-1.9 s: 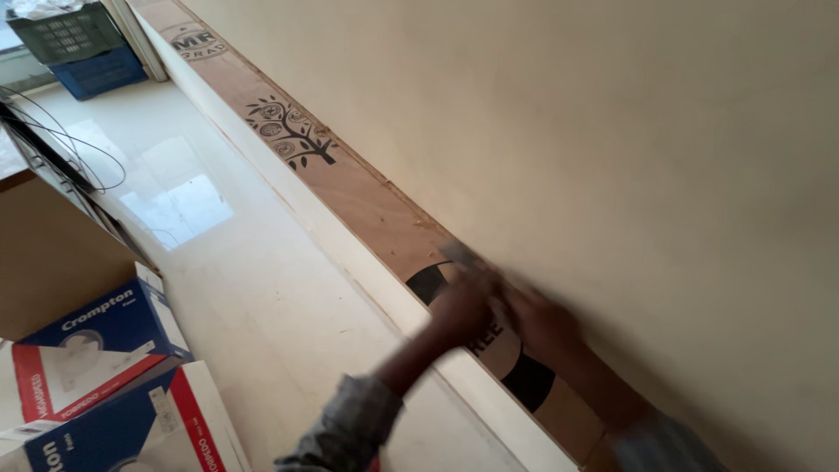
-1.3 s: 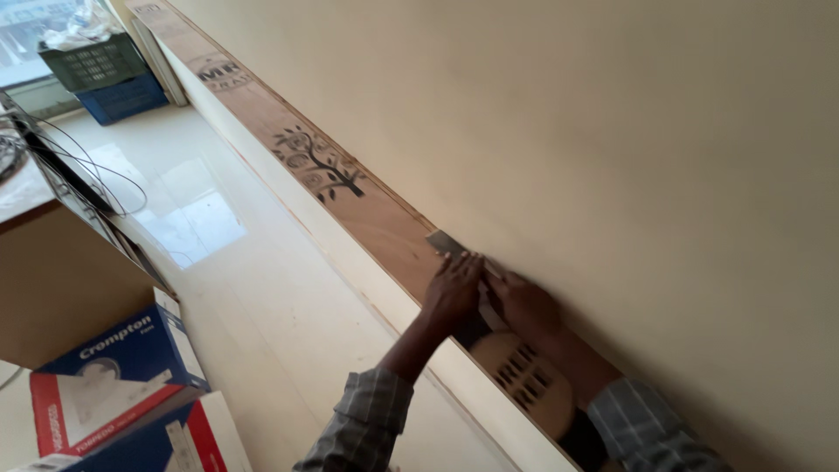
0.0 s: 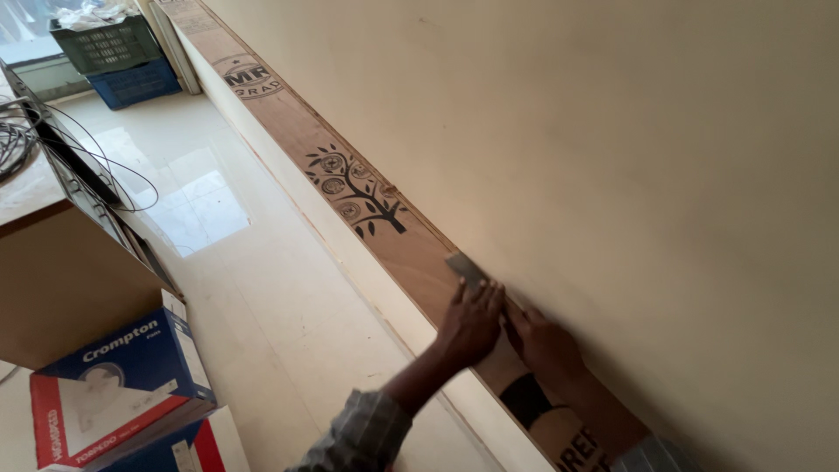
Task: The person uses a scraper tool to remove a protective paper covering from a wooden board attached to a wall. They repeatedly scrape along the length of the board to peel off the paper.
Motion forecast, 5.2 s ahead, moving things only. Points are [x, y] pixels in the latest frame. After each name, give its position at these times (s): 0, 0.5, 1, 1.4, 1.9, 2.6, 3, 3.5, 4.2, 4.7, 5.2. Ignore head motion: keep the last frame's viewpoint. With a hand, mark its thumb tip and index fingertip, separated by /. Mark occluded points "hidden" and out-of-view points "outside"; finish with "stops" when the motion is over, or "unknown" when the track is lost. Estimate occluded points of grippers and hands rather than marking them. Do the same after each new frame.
chisel with red and blue handle: [497, 296] [447, 250] [472, 271] [439, 232] [445, 235] [477, 271] [417, 211] [483, 274] [401, 198] [453, 248] [408, 202]
left hand: [496, 319]/[498, 283] [444, 256]/[447, 230] [472, 286]/[472, 254] [438, 238]/[440, 210] [445, 254]/[442, 222] [474, 288]/[475, 256] [411, 223]/[416, 196] [475, 293]/[478, 259] [397, 206]/[401, 184] [446, 263]/[448, 235] [398, 212]/[405, 191]
right hand: [509, 329]/[507, 303] [453, 263]/[450, 242] [480, 297]/[478, 271] [445, 249]/[442, 228] [451, 257]/[449, 230] [482, 294]/[479, 270] [429, 228]/[420, 212] [495, 301]/[489, 281] [412, 212]/[407, 197] [462, 269]/[458, 247] [420, 218]/[415, 207]

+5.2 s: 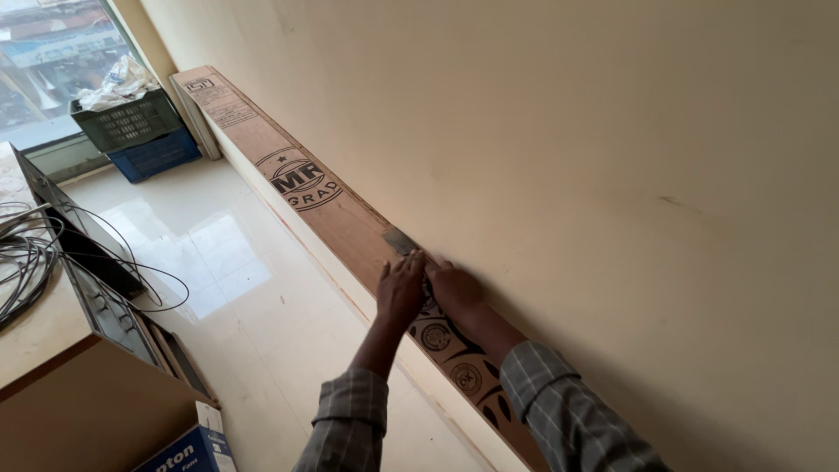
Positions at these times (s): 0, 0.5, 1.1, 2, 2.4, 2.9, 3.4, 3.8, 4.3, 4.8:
chisel with red and blue handle: [423, 262] [431, 262] [593, 377] outside outside outside outside outside outside outside
left hand: [414, 275]/[419, 252] [426, 271]/[428, 250] [534, 376]/[530, 335] outside outside outside outside outside outside outside
right hand: [437, 278]/[431, 267] [445, 278]/[436, 263] [617, 426]/[616, 390] outside outside outside outside outside outside outside

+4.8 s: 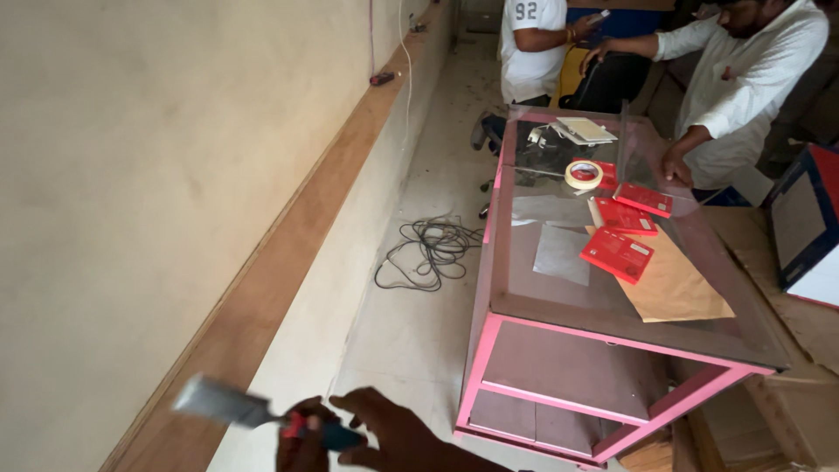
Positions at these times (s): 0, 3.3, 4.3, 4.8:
chisel with red and blue handle: [279, 420] hidden outside outside
left hand: [315, 419]/[316, 402] outside outside outside
right hand: [345, 461]/[338, 404] outside outside outside

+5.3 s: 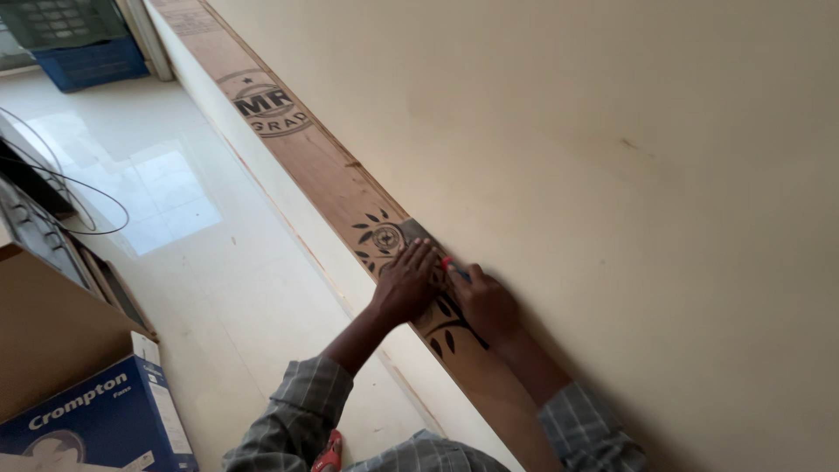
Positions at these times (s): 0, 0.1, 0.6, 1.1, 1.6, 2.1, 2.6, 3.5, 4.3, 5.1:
chisel with red and blue handle: [440, 258] [430, 241] [423, 240] [390, 201] [404, 210] [406, 215] [401, 213] [374, 185] [376, 173] [362, 164]
left hand: [438, 276]/[433, 247] [426, 257]/[422, 232] [411, 255]/[414, 230] [385, 210]/[386, 191] [391, 231]/[400, 211] [393, 238]/[401, 211] [391, 230]/[395, 209] [364, 205]/[371, 185] [367, 189]/[372, 168] [357, 173]/[358, 157]
right hand: [464, 289]/[452, 266] [450, 271]/[440, 250] [442, 264]/[431, 243] [407, 230]/[402, 214] [425, 243]/[416, 220] [424, 244]/[418, 222] [416, 244]/[416, 234] [383, 216]/[384, 198] [379, 202]/[382, 183] [365, 192]/[368, 184]

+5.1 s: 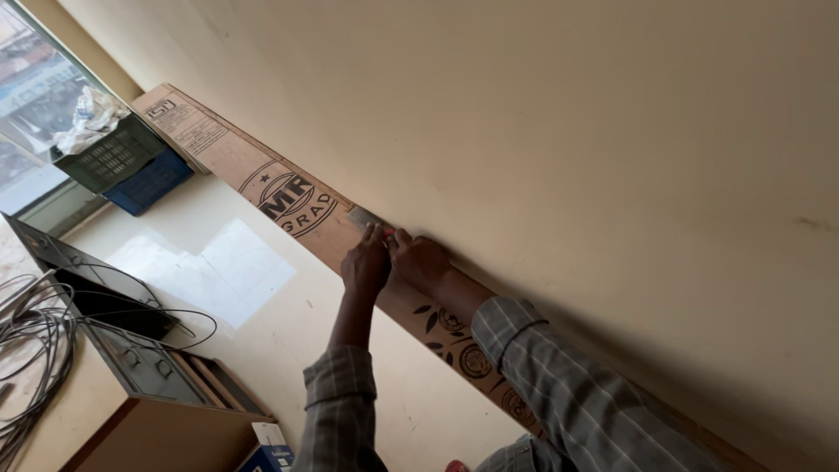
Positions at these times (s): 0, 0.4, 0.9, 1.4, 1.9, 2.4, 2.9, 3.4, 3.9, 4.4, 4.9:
chisel with red and blue handle: [387, 233] [429, 268] [418, 263] [418, 260] [414, 261] [413, 259] [414, 258] [413, 256] [428, 272] [400, 258] [391, 249]
left hand: [385, 245]/[381, 228] [424, 285]/[417, 261] [414, 280]/[410, 257] [416, 281]/[410, 257] [412, 277]/[407, 253] [401, 287]/[405, 255] [404, 290]/[408, 255] [407, 279]/[403, 250] [415, 294]/[415, 263] [393, 280]/[396, 254] [384, 269]/[385, 243]
right hand: [400, 260]/[399, 249] [449, 293]/[439, 274] [439, 287]/[431, 267] [437, 287]/[428, 261] [433, 286]/[423, 262] [431, 285]/[421, 264] [430, 285]/[425, 265] [433, 285]/[425, 266] [441, 295]/[432, 274] [416, 281]/[410, 264] [408, 270]/[401, 255]

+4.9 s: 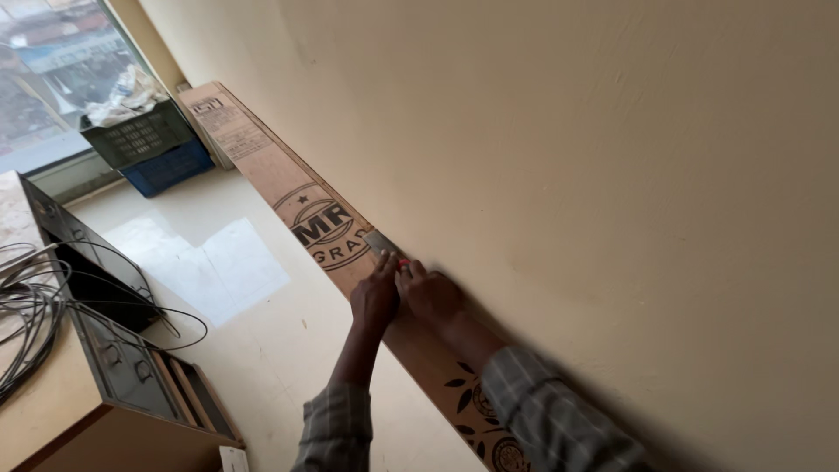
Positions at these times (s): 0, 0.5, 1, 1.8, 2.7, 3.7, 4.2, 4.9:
chisel with red and blue handle: [399, 261] [454, 309] [461, 315] [452, 299] [450, 311] [447, 292] stops
left hand: [387, 279]/[394, 254] [441, 333]/[447, 305] [451, 344]/[453, 310] [438, 330]/[442, 293] [435, 329]/[439, 296] [441, 318]/[440, 283] [438, 318]/[437, 283] [444, 309]/[440, 280]
right hand: [411, 285]/[407, 269] [476, 343]/[463, 322] [486, 352]/[471, 323] [470, 331]/[459, 304] [463, 334]/[457, 305] [460, 319]/[453, 295] stops

